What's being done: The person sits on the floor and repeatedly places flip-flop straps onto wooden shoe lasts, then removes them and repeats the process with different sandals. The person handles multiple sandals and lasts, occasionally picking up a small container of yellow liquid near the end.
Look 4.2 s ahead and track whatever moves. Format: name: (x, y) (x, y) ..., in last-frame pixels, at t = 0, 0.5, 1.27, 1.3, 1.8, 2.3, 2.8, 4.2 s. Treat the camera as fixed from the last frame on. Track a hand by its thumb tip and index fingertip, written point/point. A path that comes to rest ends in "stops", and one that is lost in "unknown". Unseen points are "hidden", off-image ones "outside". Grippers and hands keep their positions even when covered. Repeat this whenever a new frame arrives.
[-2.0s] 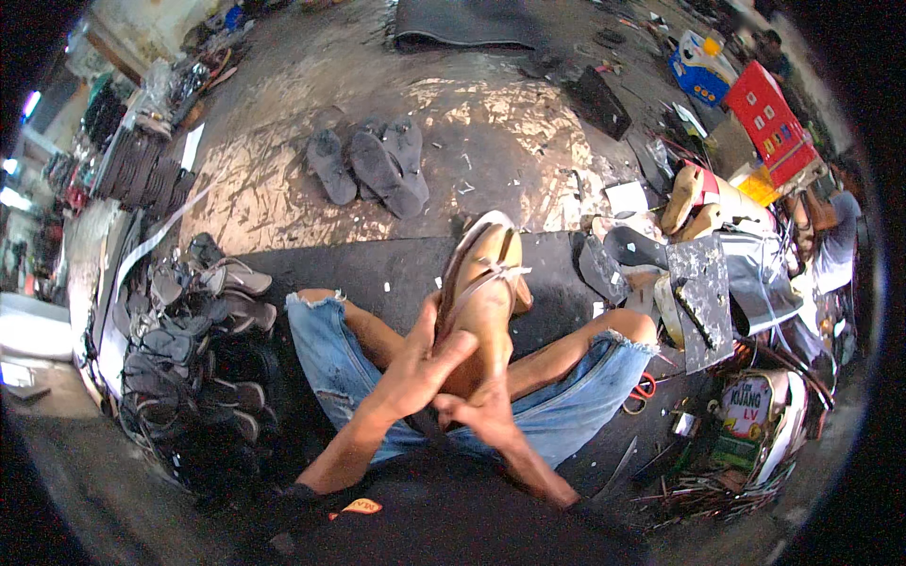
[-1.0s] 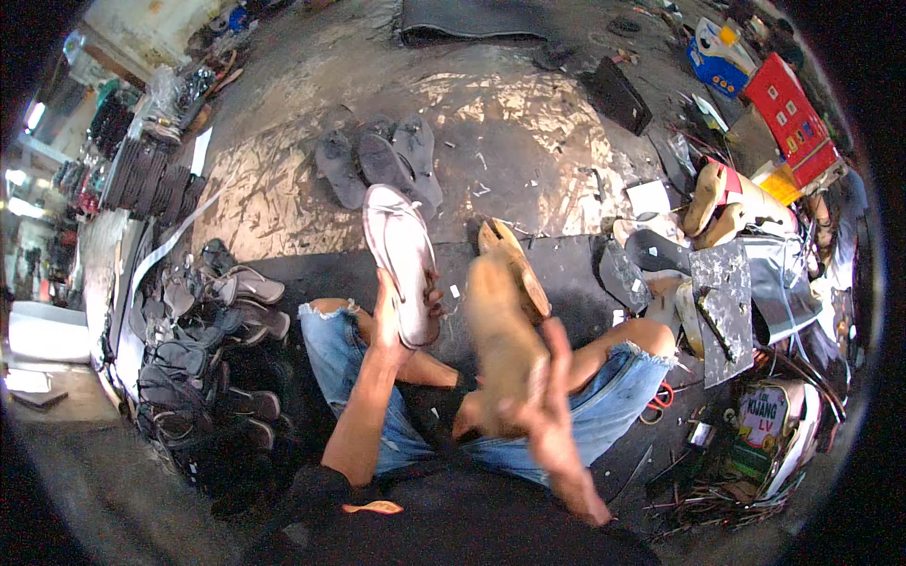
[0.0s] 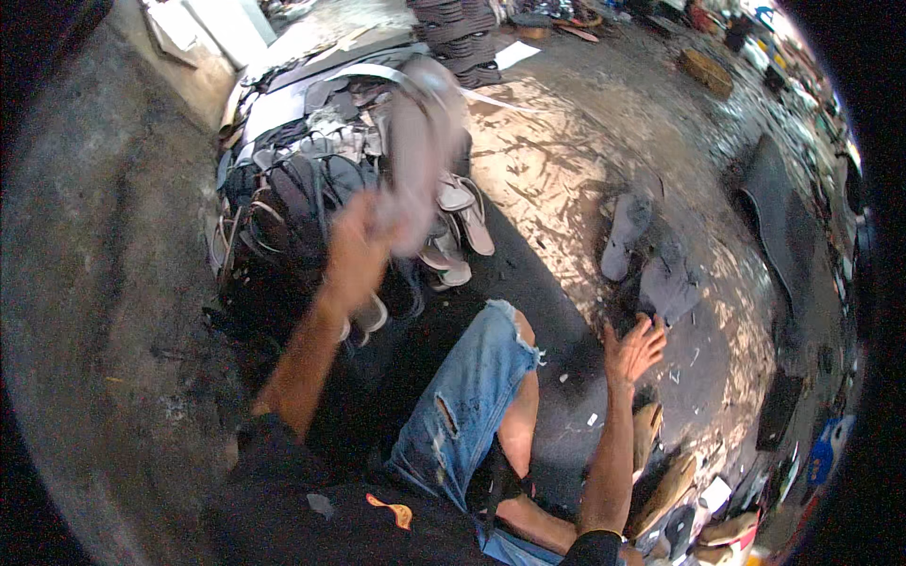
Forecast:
wooden shoe last: (665, 492) (665, 492) (665, 492) (665, 492) (665, 492) (665, 492) (665, 492) (586, 490)
pink flip-flop: (420, 153) (462, 168) hidden hidden hidden hidden hidden hidden
black flip-flop with white sticker: (661, 287) (715, 384) (645, 476) (636, 482) outside outside (647, 479) (642, 478)
pink flip-flop with dark sole: hidden (682, 367) (622, 445) stops
left hand: (408, 225)/(392, 203) (483, 199)/(484, 181) (615, 413)/(628, 404) (616, 413)/(626, 403) (586, 507)/(618, 517) (566, 530)/(585, 539) (593, 415)/(624, 404) (644, 388)/(665, 359)
right hand: (613, 325)/(645, 316) (688, 427)/(706, 417) (619, 448)/(647, 437) (615, 442)/(645, 435) (666, 518)/(679, 498) (613, 522)/(610, 510) (686, 488)/(700, 493) (542, 538)/(595, 527)

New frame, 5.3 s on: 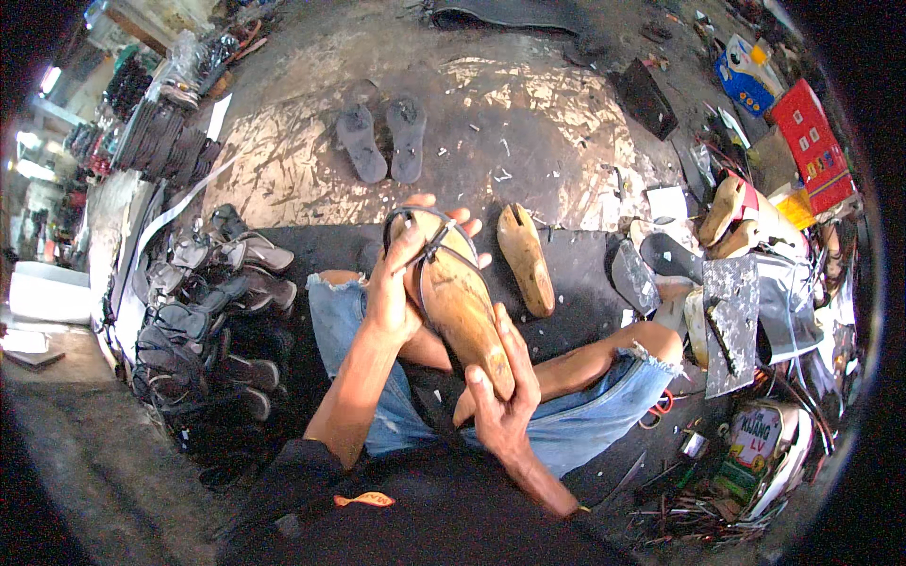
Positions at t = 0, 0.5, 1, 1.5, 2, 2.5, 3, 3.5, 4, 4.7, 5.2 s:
wooden shoe last: (459, 304) (426, 353) (485, 329) (517, 328) (465, 307) (601, 247) stops
black flip-flop with white sticker: (446, 290) (446, 327) (495, 309) (480, 309) (475, 279) (456, 290) (444, 331) (141, 388) hidden hidden hidden
pink flip-flop with dark sole: (400, 277) (400, 277) (400, 277) (400, 277) (400, 277) (400, 277) (400, 277) (400, 277) (466, 324) (474, 358) (427, 279)
left hand: (408, 224)/(430, 198) (373, 331)/(423, 322) (476, 379)/(459, 318) (457, 338)/(466, 337) (434, 309)/(491, 302) (393, 313)/(481, 344) (422, 384)/(415, 362) (163, 405)/(161, 401) (444, 346)/(441, 313) (458, 383)/(478, 377) (403, 262)/(394, 221)
right hand: (468, 368)/(496, 321) (480, 349)/(462, 362) (473, 373)/(455, 362) (496, 421)/(490, 353) (449, 399)/(529, 311) (582, 272)/(608, 233) (466, 283)/(465, 267) (470, 285)/(429, 275) (476, 350)/(473, 306) (470, 330)/(472, 298) (612, 280)/(633, 246)

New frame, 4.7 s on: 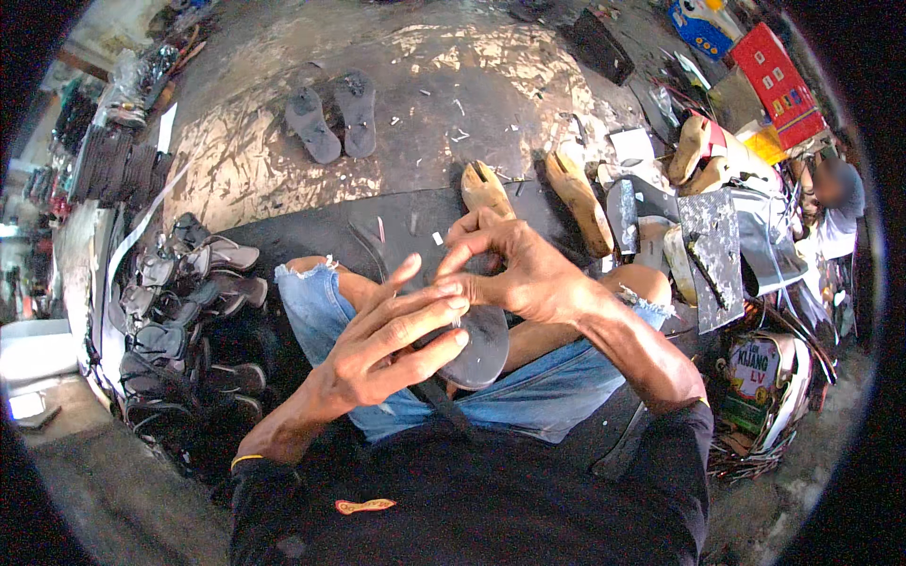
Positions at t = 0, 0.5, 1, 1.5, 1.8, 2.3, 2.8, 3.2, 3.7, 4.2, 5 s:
wooden shoe last: (579, 201) (576, 196) (506, 259) (430, 304) (435, 283) (396, 329) (423, 376) (427, 270) (395, 304) (460, 302) (569, 205)
pink flip-flop with dark sole: (456, 323) (395, 245) (326, 234) (367, 242) (407, 257) (413, 302) (450, 341) (432, 233) (381, 267) (394, 203) (347, 278)
left hand: (442, 351)/(462, 342) (366, 236)/(351, 195) (273, 191)/(263, 165) (325, 200)/(331, 159) (354, 215)/(369, 185) (358, 315)/(409, 298) (395, 409)/(417, 344) (422, 291)/(415, 259) (442, 357)/(446, 296) (372, 221)/(430, 217) (360, 345)/(352, 328)
right hand: (446, 293)/(443, 260) (586, 226)/(602, 190) (553, 294)/(530, 277) (460, 372)/(484, 315) (460, 351)/(483, 296) (506, 310)/(475, 312) (445, 379)/(423, 385) (409, 369)/(477, 278) (421, 416)/(458, 290) (461, 382)/(509, 269) (344, 235)/(345, 235)

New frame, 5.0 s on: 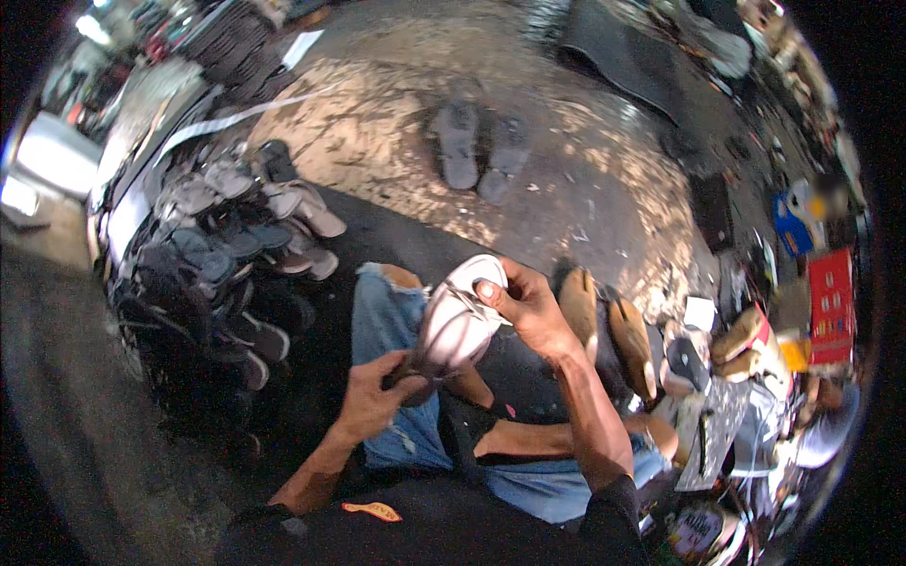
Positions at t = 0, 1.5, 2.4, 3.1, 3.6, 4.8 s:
wooden shoe last: (579, 311) (579, 311) (579, 311) (579, 311) (579, 311) (590, 336)
pink flip-flop with dark sole: (503, 157) (503, 377) (486, 375) (485, 404) (487, 395) (473, 266)
left hand: (421, 381)/(419, 360) (530, 414)/(586, 421) (510, 445)/(548, 451) (507, 457)/(536, 459) (509, 455)/(536, 465) (482, 239)/(500, 203)
right hand: (481, 286)/(470, 279) (602, 387)/(592, 375) (598, 383)/(579, 373) (546, 411)/(534, 407) (541, 430)/(540, 425) (599, 350)/(606, 327)

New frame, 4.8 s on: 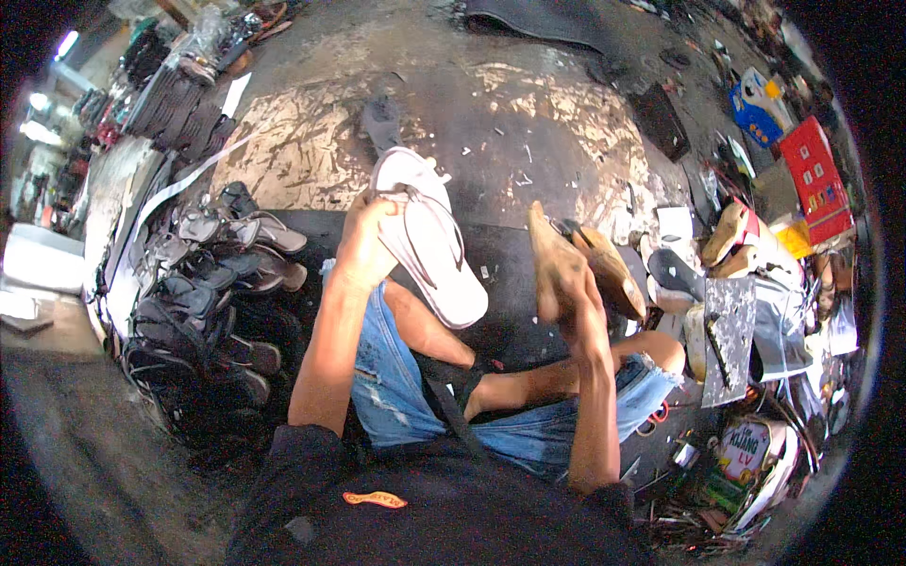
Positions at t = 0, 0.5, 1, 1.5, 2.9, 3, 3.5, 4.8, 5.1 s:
wooden shoe last: (558, 269) (495, 339) (492, 316) hidden (493, 393) (494, 380) (535, 346) (568, 253) (568, 253)
pink flip-flop with dark sole: (429, 241) (441, 254) (475, 282) (507, 318) (521, 363) (519, 350) (498, 324) (435, 262) (416, 269)
left hand: (397, 204)/(412, 169) (441, 212)/(428, 168) (432, 230)/(464, 199) (464, 256)/(478, 207) (473, 438)/(473, 367) (483, 430)/(472, 357) (476, 353)/(474, 355) (399, 301)/(383, 267) (370, 331)/(375, 302)
right hand: (565, 277)/(569, 255) (506, 397)/(527, 344) (505, 374)/(532, 325) (536, 353)/(503, 347) (481, 427)/(464, 424) (481, 420)/(465, 416) (512, 429)/(512, 358) (512, 237)/(512, 222) (460, 230)/(460, 218)

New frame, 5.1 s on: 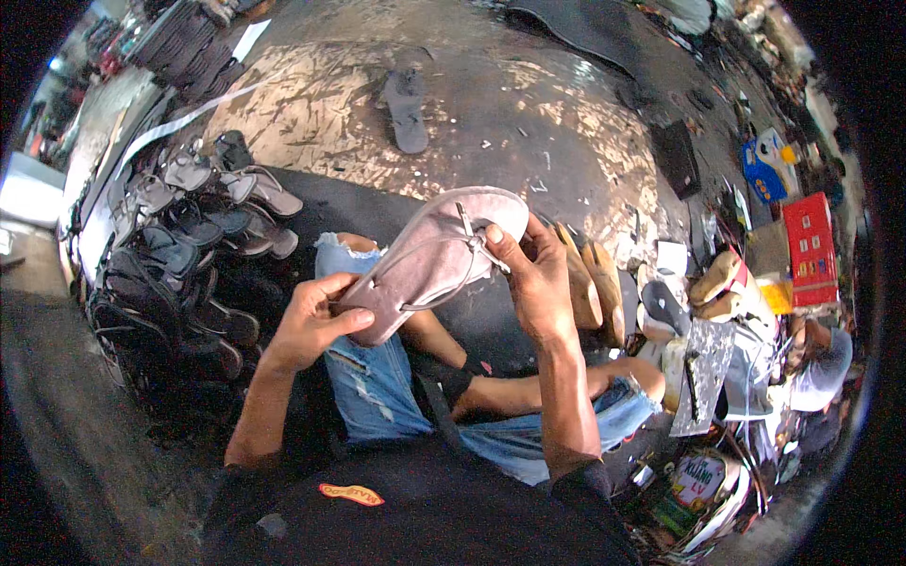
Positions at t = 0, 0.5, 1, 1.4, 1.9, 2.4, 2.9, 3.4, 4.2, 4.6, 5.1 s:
wooden shoe last: (606, 293) (606, 293) (606, 293) (606, 293) (606, 293) (606, 293) (606, 293) (596, 285) (490, 330) (495, 333) (525, 359)
pink flip-flop with dark sole: (432, 262) (349, 208) (99, 216) hidden hidden hidden hidden hidden hidden hidden hidden
black flip-flop with white sticker: (406, 110) (406, 110) (483, 115) (543, 124) (553, 351) (558, 395) (532, 394) (487, 258) (448, 274) (497, 315) (493, 332)
left hand: (373, 320)/(377, 289) (336, 265)/(328, 248) (104, 252)/(92, 251) (139, 216)/(140, 203) (500, 349)/(539, 337) (503, 385)/(539, 392) (501, 395)/(522, 389) (462, 216)/(464, 183) (450, 222)/(442, 168) (439, 240)/(485, 213) (463, 277)/(485, 241)
right hand: (490, 232)/(486, 218) (406, 155)/(427, 138) (500, 148)/(507, 144) (541, 204)/(543, 188) (592, 296)/(589, 278) (545, 362)/(535, 357) (515, 360)/(514, 309) (604, 335)/(620, 287) (517, 407)/(546, 359) (507, 407)/(543, 360) (535, 368)/(476, 358)

